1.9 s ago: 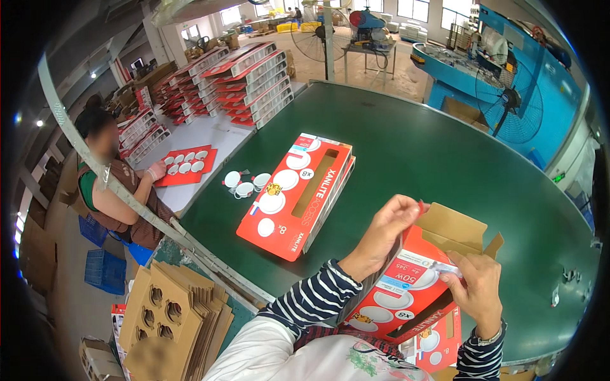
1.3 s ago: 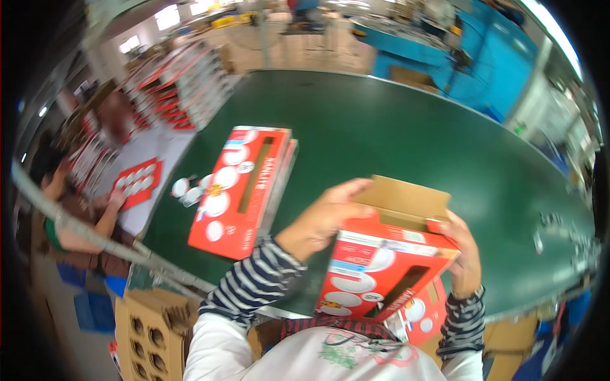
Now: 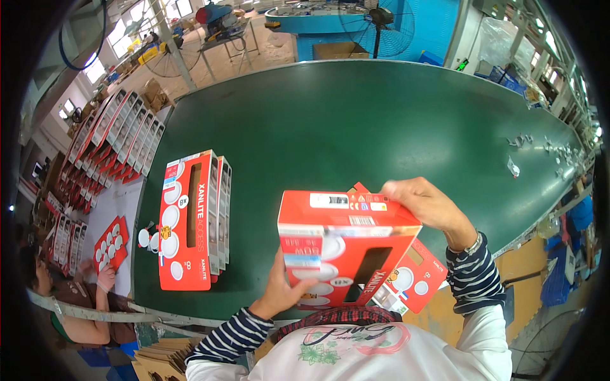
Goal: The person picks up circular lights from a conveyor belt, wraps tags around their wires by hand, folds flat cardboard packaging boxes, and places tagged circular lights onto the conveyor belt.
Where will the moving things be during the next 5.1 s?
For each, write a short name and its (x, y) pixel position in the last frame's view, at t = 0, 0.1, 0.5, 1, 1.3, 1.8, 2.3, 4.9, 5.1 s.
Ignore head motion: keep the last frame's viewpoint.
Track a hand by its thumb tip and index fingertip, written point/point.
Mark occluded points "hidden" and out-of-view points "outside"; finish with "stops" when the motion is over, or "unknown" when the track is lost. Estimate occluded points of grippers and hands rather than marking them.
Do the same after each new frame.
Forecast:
red Xanlite cardboard box: (345, 250) (336, 233) (166, 203) (212, 177) (319, 193) stops
red Xanlite cardboard box: (410, 276) (410, 276) (374, 246) (399, 254) (416, 240) (448, 208) (433, 237) (408, 260) (412, 262)
left hand: (312, 274)/(284, 231) (296, 259)/(267, 220) (135, 176)/(136, 169) (180, 164)/(174, 148) (304, 193)/(309, 157) (358, 163)/(357, 157) (337, 219)/(334, 212) unknown
right hand: (389, 183)/(377, 201) (398, 171)/(384, 183) (392, 243)/(407, 227) (406, 241)/(419, 230) (414, 221)/(426, 214) (424, 220)/(431, 211) (422, 203)/(445, 183) (362, 189)/(344, 178) (363, 192)/(346, 194)

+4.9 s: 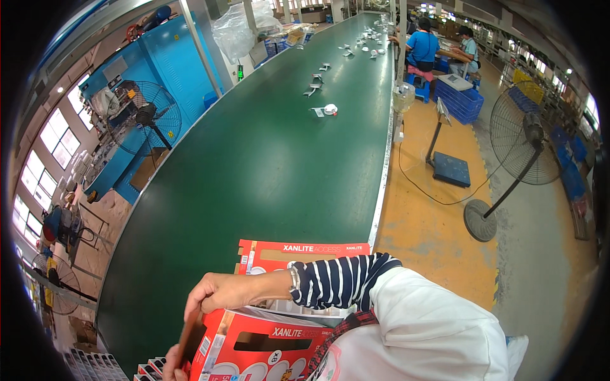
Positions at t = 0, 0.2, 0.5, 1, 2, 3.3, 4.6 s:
red Xanlite cardboard box: (255, 348) (257, 348) (257, 350) (250, 359) outside hidden hidden
red Xanlite cardboard box: (291, 262) (291, 262) (291, 262) (291, 262) (292, 283) (265, 298) (256, 338)
right hand: (205, 311)/(189, 317) (204, 316)/(199, 327) (211, 344)/(214, 331) (202, 326)/(207, 322) (316, 267)/(314, 241) (259, 256)/(259, 213) (215, 353)/(185, 327)

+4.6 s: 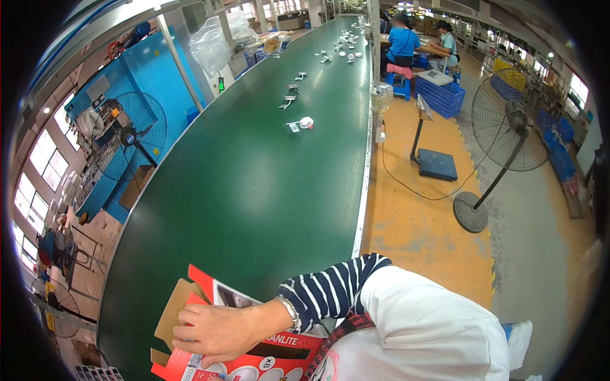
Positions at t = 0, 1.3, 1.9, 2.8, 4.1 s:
red Xanlite cardboard box: (248, 348) (245, 360) (249, 361) (224, 364) outside
left hand: (197, 376)/(179, 360) (171, 379)/(164, 363) outside/(182, 363) (284, 371)/(262, 373) outside
right hand: (211, 364)/(180, 340) (194, 332)/(180, 337) (202, 354)/(206, 348) (306, 341)/(290, 328) outside

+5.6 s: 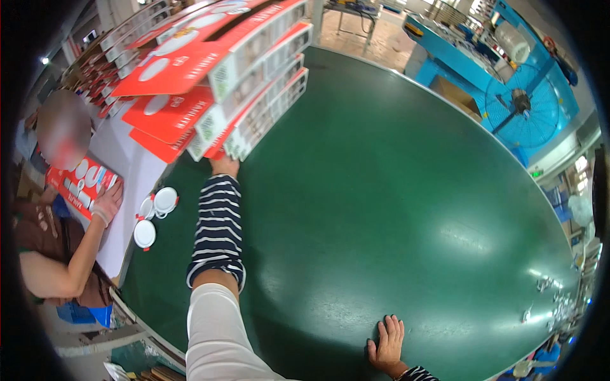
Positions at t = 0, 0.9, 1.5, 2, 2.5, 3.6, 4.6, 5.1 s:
red Xanlite cardboard box: (234, 110) (220, 71) (240, 79) (233, 71) stops
red Xanlite cardboard box: (221, 90) (204, 53) (237, 56) (227, 49) stops
red Xanlite cardboard box: (210, 48) (186, 26) (231, 22) (219, 19) stops
stack of folded red boxes: (255, 129) (250, 91) (256, 106) (249, 92) stops
white circular light with tagged wire: (525, 312) (525, 312) (525, 312) (525, 312) (525, 312) (525, 312) (523, 307) (502, 352)
left hand: (236, 149)/(230, 139) (153, 184)/(154, 175) (158, 86)/(174, 84) (341, 279)/(337, 258) (349, 330)/(358, 317) (404, 345)/(408, 329) (404, 348)/(406, 332) (432, 349)/(442, 325)
right hand: (368, 342)/(379, 323) (363, 341)/(373, 324) (360, 338)/(369, 321) (359, 334)/(368, 316) (361, 346)/(365, 332) (506, 293)/(513, 287) (510, 293)/(511, 293) (492, 333)/(495, 329)

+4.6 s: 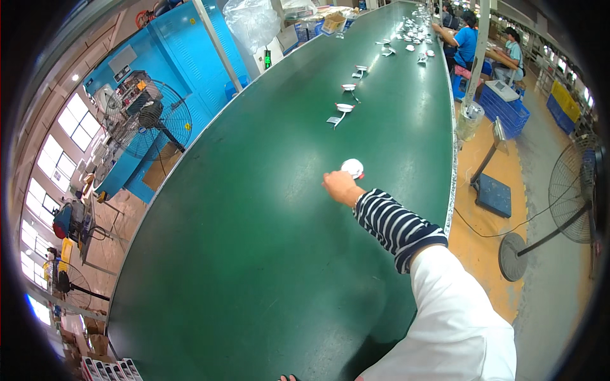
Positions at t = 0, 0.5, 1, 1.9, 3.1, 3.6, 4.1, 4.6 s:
white circular light with tagged wire: (352, 169) (317, 356) outside outside outside outside stops
left hand: outside/(289, 375) (312, 367)/(278, 362) (310, 375)/(280, 372) outside outside outside outside (316, 375)/(301, 368)
right hand: (329, 184)/(331, 181) (312, 317)/(306, 314) outside outside outside (349, 355)/(350, 344) (381, 322)/(377, 307) (374, 329)/(367, 313)

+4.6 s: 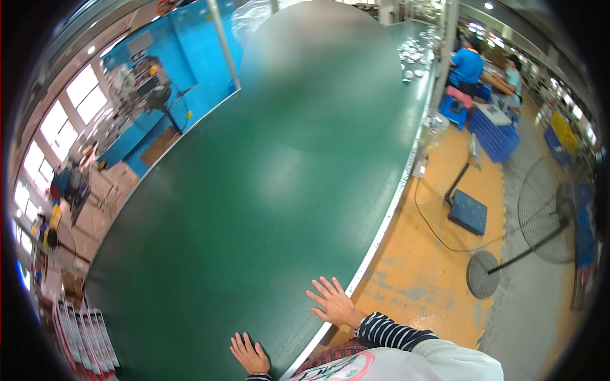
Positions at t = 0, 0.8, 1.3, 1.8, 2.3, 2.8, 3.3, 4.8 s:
left hand: (257, 343)/(245, 333) (268, 357)/(255, 349) outside outside outside unknown
right hand: (314, 307)/(309, 289) (294, 310)/(289, 293) (274, 347)/(259, 335) (270, 347)/(253, 337) (269, 353)/(252, 343) (265, 359)/(249, 349) (295, 305)/(287, 295) (293, 154)/(297, 153)

